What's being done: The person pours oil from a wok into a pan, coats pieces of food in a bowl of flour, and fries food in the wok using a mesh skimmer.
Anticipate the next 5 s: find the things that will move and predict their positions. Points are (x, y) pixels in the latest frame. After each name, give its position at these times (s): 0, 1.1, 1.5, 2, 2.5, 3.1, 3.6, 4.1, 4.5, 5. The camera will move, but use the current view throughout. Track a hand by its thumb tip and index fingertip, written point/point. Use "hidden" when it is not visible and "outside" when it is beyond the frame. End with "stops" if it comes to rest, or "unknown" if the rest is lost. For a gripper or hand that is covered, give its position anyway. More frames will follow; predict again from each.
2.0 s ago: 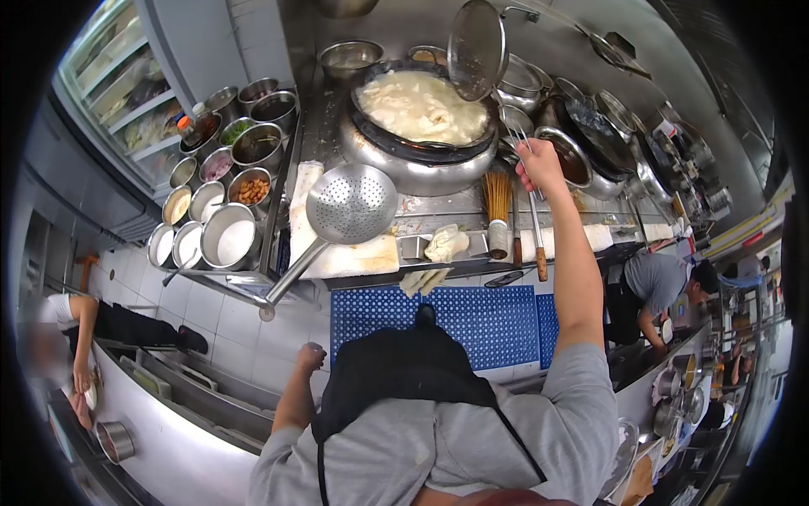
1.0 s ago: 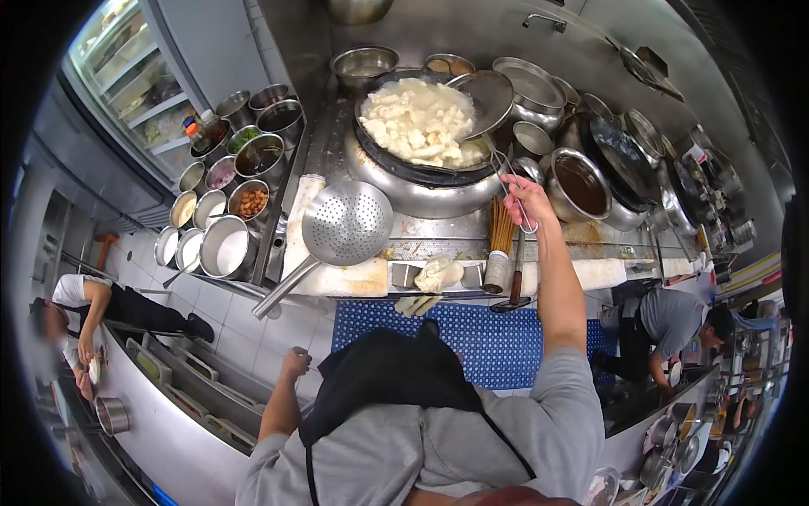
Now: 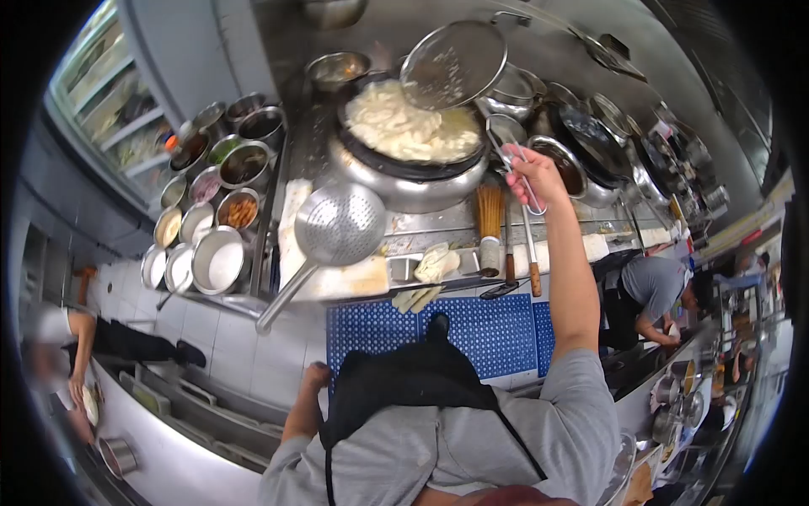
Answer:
wire-handled mesh skimmer: (458, 72) (544, 49) (471, 55) (407, 98) (465, 97) (452, 66) (390, 102) (484, 95) (467, 103) (443, 80)
left hand: (329, 372)/(328, 374) (355, 385)/(349, 390) (346, 324)/(342, 320) (316, 370)/(315, 372) (304, 369)/(305, 373) (307, 364)/(305, 358) (308, 377)/(309, 378) (309, 357)/(309, 351) (309, 375)/(309, 371) (311, 365)/(310, 357)
right hand: (512, 160)/(503, 149) (569, 107)/(565, 98) (505, 137)/(498, 125) (467, 191)/(457, 179) (528, 200)/(521, 188) (472, 155)/(467, 152) (449, 183)/(443, 185) (494, 195)/(495, 189) (477, 183)/(474, 186) (480, 178)/(475, 184)

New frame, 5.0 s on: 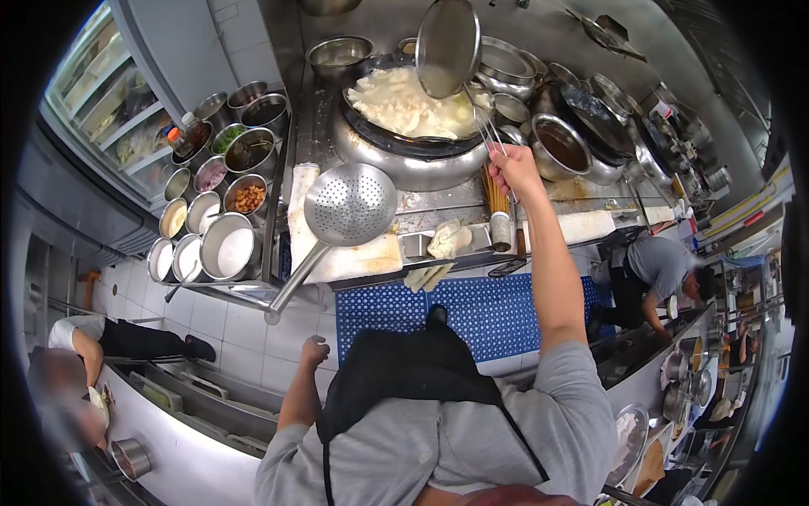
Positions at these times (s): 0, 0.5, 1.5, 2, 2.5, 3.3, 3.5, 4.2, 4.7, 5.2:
wire-handled mesh skimmer: (451, 57) (492, 69) (465, 59) (476, 55) (497, 73) (467, 56) (464, 48) (534, 61) (570, 38) (551, 36)
left hand: (325, 349)/(323, 342) (316, 367)/(314, 359) (326, 354)/(323, 348) (323, 361)/(321, 353) (323, 363)/(320, 356) (329, 358)/(326, 350) (325, 356)/(322, 349) (341, 350)/(339, 343) (369, 334)/(366, 336) (382, 342)/(379, 343)
right hand: (492, 151)/(487, 157) (530, 146)/(527, 150) (516, 157)/(510, 164) (512, 153)/(505, 151) (523, 158)/(521, 163) (513, 155)/(507, 157) (514, 148)/(509, 156) (564, 133)/(558, 134) (587, 80)/(587, 78) (569, 106)/(564, 95)

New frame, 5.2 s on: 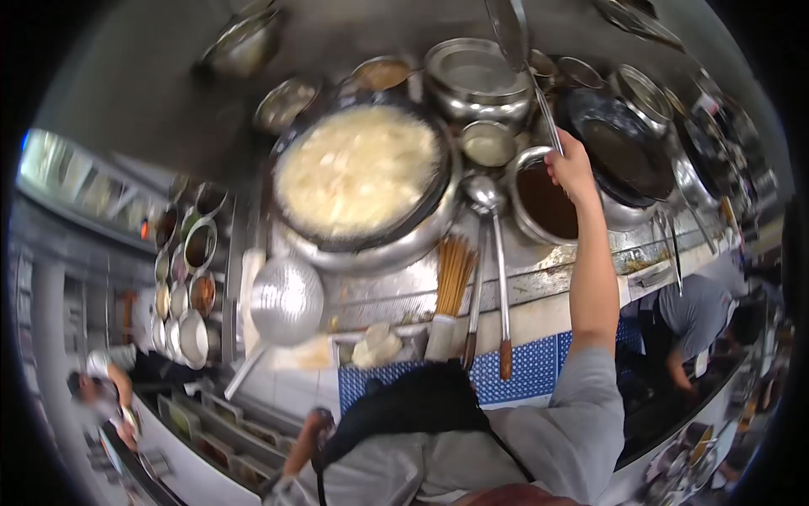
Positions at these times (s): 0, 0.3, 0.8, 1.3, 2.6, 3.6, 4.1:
wire-handled mesh skimmer: (511, 34) (326, 128) (296, 217) (326, 207) (290, 201) (242, 173) (295, 221)
left hand: (331, 417)/(330, 416) (315, 390)/(315, 383) (297, 415)/(299, 414) (291, 413)/(292, 405) (292, 406)/(293, 396) (288, 422)/(288, 411) (293, 413)/(293, 402)
right hand: (551, 153)/(546, 133) (395, 242)/(389, 227) (387, 334)/(380, 316) (388, 356)/(389, 346) (380, 352)/(386, 348) (307, 257)/(312, 256) (389, 349)/(389, 355)

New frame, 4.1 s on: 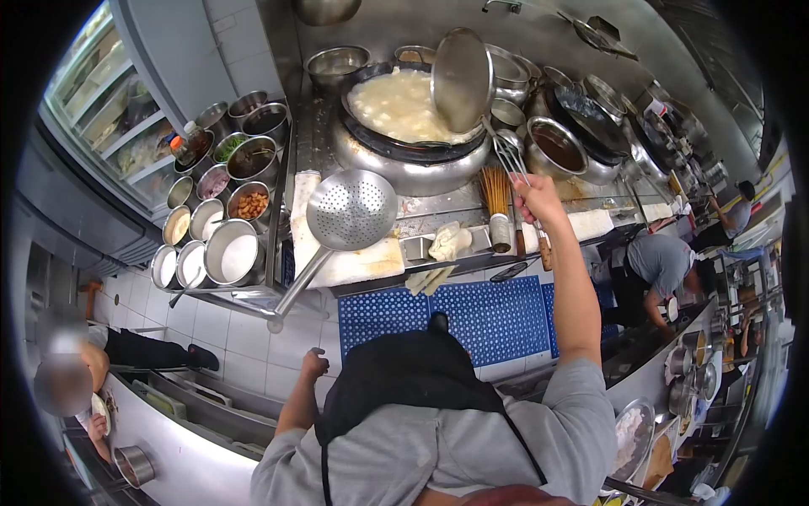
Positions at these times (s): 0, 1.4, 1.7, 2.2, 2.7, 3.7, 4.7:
wire-handled mesh skimmer: (464, 87) (462, 68) (477, 78) (475, 98) (468, 81) (437, 58) (461, 79)
right hand: (516, 181)/(513, 190) (519, 163)/(520, 172) (505, 159)/(503, 162) (500, 168)/(492, 170) (503, 160)/(494, 161) (502, 157)/(496, 161) (509, 158)/(501, 161)

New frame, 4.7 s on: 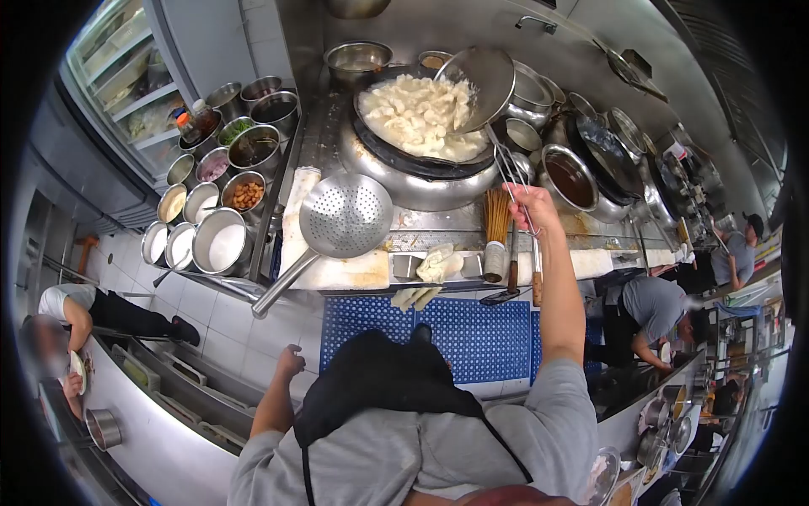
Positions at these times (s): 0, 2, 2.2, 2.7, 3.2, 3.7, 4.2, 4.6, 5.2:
wire-handled mesh skimmer: (478, 97) (575, 55) (539, 65) (426, 68) (470, 91) (414, 71) (457, 95) (440, 84) (409, 89)
left hand: (301, 362)/(299, 351) (343, 361)/(340, 363) (334, 332)/(331, 326) (303, 358)/(304, 351) (299, 356)/(299, 346) (292, 371)/(293, 359) (295, 339)/(295, 327) (288, 366)/(292, 358) (298, 359)/(298, 351)
right hand: (515, 189)/(506, 190) (586, 135)/(586, 127) (558, 145)/(556, 134) (451, 169)/(447, 156) (501, 189)/(498, 186) (437, 157)/(432, 159) (503, 211)/(497, 212) (471, 167)/(467, 172) (459, 188)/(454, 193)

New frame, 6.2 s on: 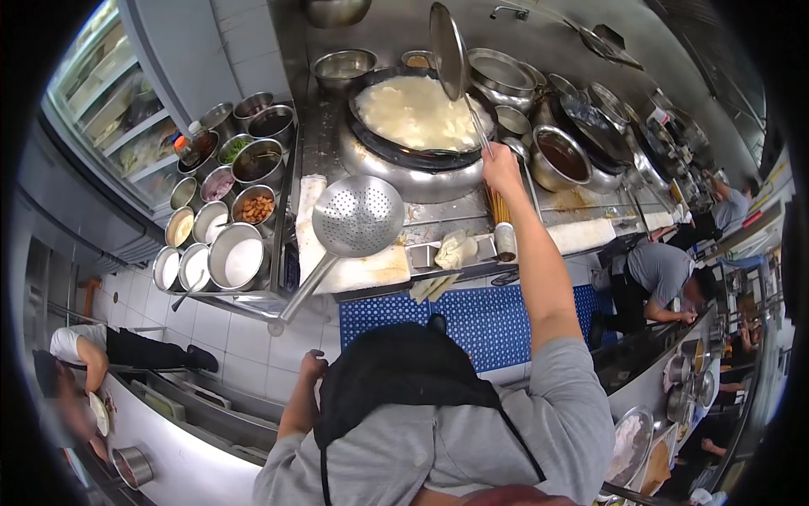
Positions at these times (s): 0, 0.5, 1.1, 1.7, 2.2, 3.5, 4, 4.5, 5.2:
wire-handled mesh skimmer: (451, 59) (407, 87) (483, 77) (493, 119) (445, 75) (438, 80) (423, 88) (477, 84) (443, 76)
left hand: (324, 365)/(321, 354) (325, 371)/(323, 363) (328, 356)/(327, 344) (324, 369)/(322, 357) (325, 363)/(324, 350) (324, 364)/(321, 352) (327, 367)/(321, 361) (324, 357)/(323, 343) (322, 384)/(318, 369)
right hand: (485, 150)/(484, 156) (476, 168)/(471, 173) (516, 165)/(514, 170) (496, 186)/(488, 186) (496, 170)/(491, 171) (477, 156)/(472, 132) (467, 172)/(462, 143) (525, 196)/(520, 165) (481, 143)/(473, 117)

